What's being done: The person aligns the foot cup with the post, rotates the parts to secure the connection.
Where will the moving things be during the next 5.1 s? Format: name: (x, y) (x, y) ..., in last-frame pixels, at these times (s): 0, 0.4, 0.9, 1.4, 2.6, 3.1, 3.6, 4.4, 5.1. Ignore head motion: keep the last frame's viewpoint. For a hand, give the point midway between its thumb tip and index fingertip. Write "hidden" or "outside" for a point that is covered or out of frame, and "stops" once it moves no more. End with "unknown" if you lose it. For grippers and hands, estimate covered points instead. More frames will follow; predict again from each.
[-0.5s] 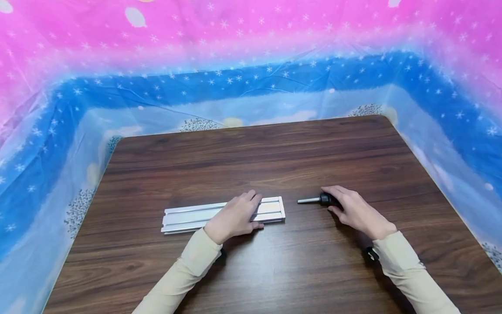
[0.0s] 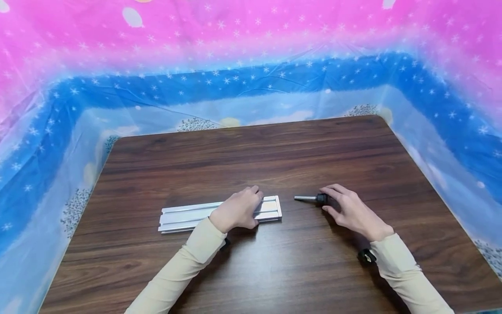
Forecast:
silver aluminum extrusion post: (220, 215) (218, 214) (217, 214) (216, 213) (212, 214) stops
black foot cup with threaded stem: (318, 200) (316, 200) (304, 206) (301, 204) (298, 203) stops
right hand: (314, 195) (312, 198) (302, 204) (299, 201) (299, 199) (297, 198) stops

